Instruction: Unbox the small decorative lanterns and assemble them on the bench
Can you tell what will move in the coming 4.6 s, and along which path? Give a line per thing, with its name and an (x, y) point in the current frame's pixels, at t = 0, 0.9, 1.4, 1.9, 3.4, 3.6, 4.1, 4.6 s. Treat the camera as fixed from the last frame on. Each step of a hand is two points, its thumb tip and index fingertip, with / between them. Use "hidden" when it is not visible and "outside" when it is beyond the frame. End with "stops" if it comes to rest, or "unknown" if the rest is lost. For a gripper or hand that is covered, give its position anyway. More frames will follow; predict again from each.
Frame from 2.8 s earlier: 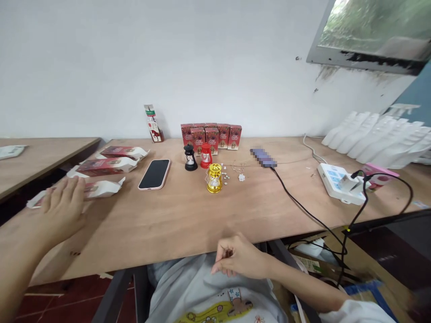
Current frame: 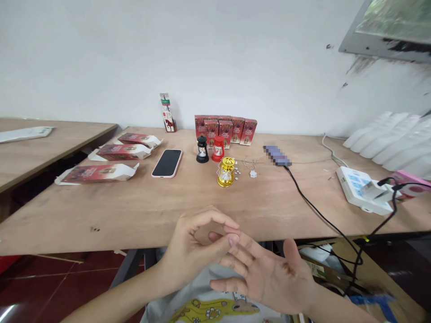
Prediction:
gold miniature lantern: (226, 172) (224, 173) (214, 166) (210, 162) (188, 151) (188, 157) (206, 172) (209, 176)
left hand: (236, 233)/(238, 231) (215, 174)/(207, 167) (219, 173)/(213, 163) (209, 164)/(204, 160) (182, 148)/(187, 150) (187, 149)/(187, 146) (212, 179)/(214, 166) (214, 179)/(218, 170)
right hand: (241, 249)/(212, 230) (216, 180)/(215, 160) (232, 162)/(228, 164) (237, 159)/(234, 162) (262, 151)/(261, 154) (257, 159)/(256, 160) (227, 168)/(226, 168) (217, 177)/(216, 178)

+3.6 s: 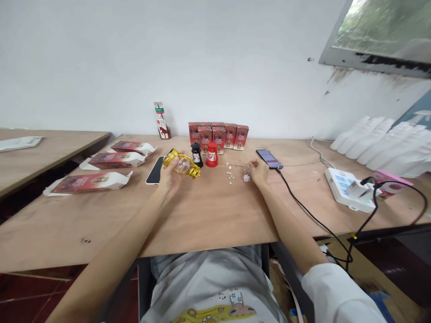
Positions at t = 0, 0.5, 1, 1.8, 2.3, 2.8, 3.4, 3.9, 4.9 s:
gold miniature lantern: (182, 164) (200, 178) (203, 181) (196, 175) (200, 180) stops
left hand: (181, 156)/(181, 154) (207, 184)/(208, 171) (209, 184)/(212, 176) (200, 180)/(200, 169) (208, 183)/(207, 173) (206, 183)/(206, 172) (204, 181)/(207, 172) (206, 182)/(206, 171) (207, 185)/(208, 174)
right hand: (250, 163)/(249, 164) (220, 173)/(220, 173) (212, 182)/(211, 183) (237, 168)/(233, 163) (207, 181)/(207, 181) (208, 183)/(205, 182) (210, 183)/(208, 188) (211, 181)/(209, 186) (213, 178)/(213, 179)

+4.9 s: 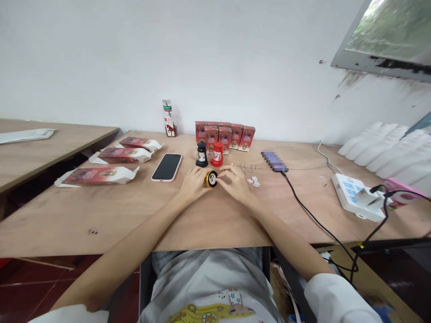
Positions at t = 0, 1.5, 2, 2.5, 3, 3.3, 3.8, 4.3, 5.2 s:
gold miniature lantern: (207, 178) (208, 174) (202, 171) (189, 166) (188, 164) (185, 158) (187, 154) (187, 150) (187, 150)
left hand: (212, 184)/(213, 173) (211, 181)/(210, 168) (211, 177)/(218, 174) (198, 169)/(206, 165) (200, 174)/(209, 173) (203, 168)/(207, 162) (197, 172)/(208, 164) (205, 177)/(199, 167) (208, 173)/(202, 164)
right hand: (218, 177)/(218, 179) (219, 174)/(220, 175) (218, 179)/(212, 180) (243, 167)/(241, 167) (238, 168)/(235, 169) (226, 176)/(225, 173) (225, 176)/(227, 172) (208, 177)/(204, 170) (230, 141)/(227, 128)

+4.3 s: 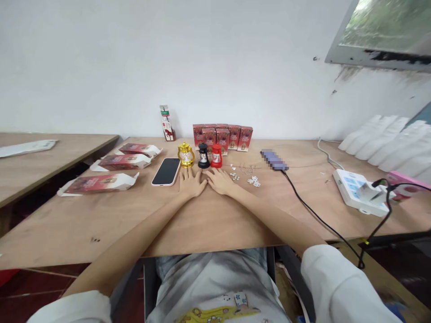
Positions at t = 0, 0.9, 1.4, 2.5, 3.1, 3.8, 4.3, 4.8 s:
red lantern carton: (222, 140) (222, 140) (245, 137) (205, 172) (205, 171) (211, 173) (160, 148) (161, 142)
gold miniature lantern: hidden hidden hidden hidden hidden hidden (227, 166) (212, 166)
left hand: (205, 179)/(199, 170) (208, 176)/(201, 166) (208, 176)/(202, 167) (190, 161)/(199, 166) (189, 162)/(196, 165) (197, 169)/(194, 165) (145, 156)/(162, 156) (154, 154)/(166, 153)
right hand: (208, 179)/(204, 173) (229, 143)/(225, 130) (243, 139)/(254, 127) (235, 169)/(231, 166) (226, 176)/(225, 184) (229, 172)/(228, 175) (243, 154)/(243, 156) (214, 151)/(211, 154)

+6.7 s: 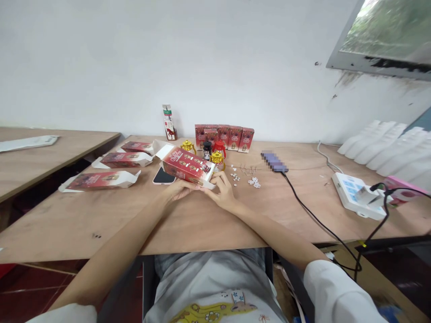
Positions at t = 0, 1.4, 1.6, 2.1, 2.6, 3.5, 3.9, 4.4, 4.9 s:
red lantern carton: (188, 167) (184, 159) (184, 157) (179, 154) (167, 148) (80, 204) (90, 196) (100, 186) (100, 186)
gold miniature lantern: (218, 162) (218, 162) (218, 162) (218, 162) (218, 162) (218, 162) (218, 165) (217, 165) (208, 169)
left hand: (199, 189)/(202, 176) (196, 177)/(198, 165) (196, 177)/(198, 166) (185, 162)/(193, 159) (172, 154)/(175, 155) (103, 201)/(111, 203) unknown
right hand: (201, 189)/(209, 187) (208, 185)/(207, 176) (208, 185)/(206, 179) (208, 185)/(203, 177) (203, 193)/(198, 189) (204, 193)/(198, 190) (217, 179)/(214, 167) (215, 175)/(214, 159) (210, 175)/(209, 168)

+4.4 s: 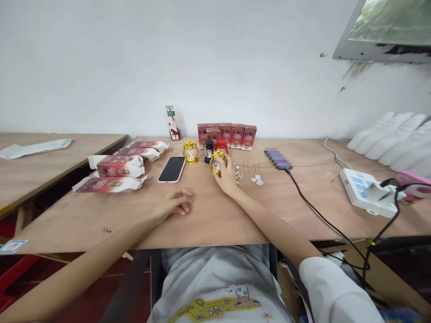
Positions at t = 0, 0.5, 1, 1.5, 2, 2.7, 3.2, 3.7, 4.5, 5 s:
gold miniature lantern: (218, 162) (209, 167) (206, 165) (211, 173) (210, 172) (205, 166) (203, 169) (208, 171) stops
left hand: (192, 198)/(189, 194) (214, 177)/(209, 166) (211, 174)/(204, 167) (210, 170)/(208, 171) (208, 166)/(207, 169) (202, 162)/(204, 163) (208, 168)/(196, 158) (212, 177)/(213, 164) stops
right hand: (217, 172)/(215, 157) (213, 173)/(211, 166) (222, 166)/(221, 169) (233, 159)/(229, 160) (230, 163)/(228, 166) (256, 152)/(254, 155) (250, 162)/(250, 163) (221, 170)/(221, 163) (226, 165)/(224, 166) (241, 163)/(238, 161)

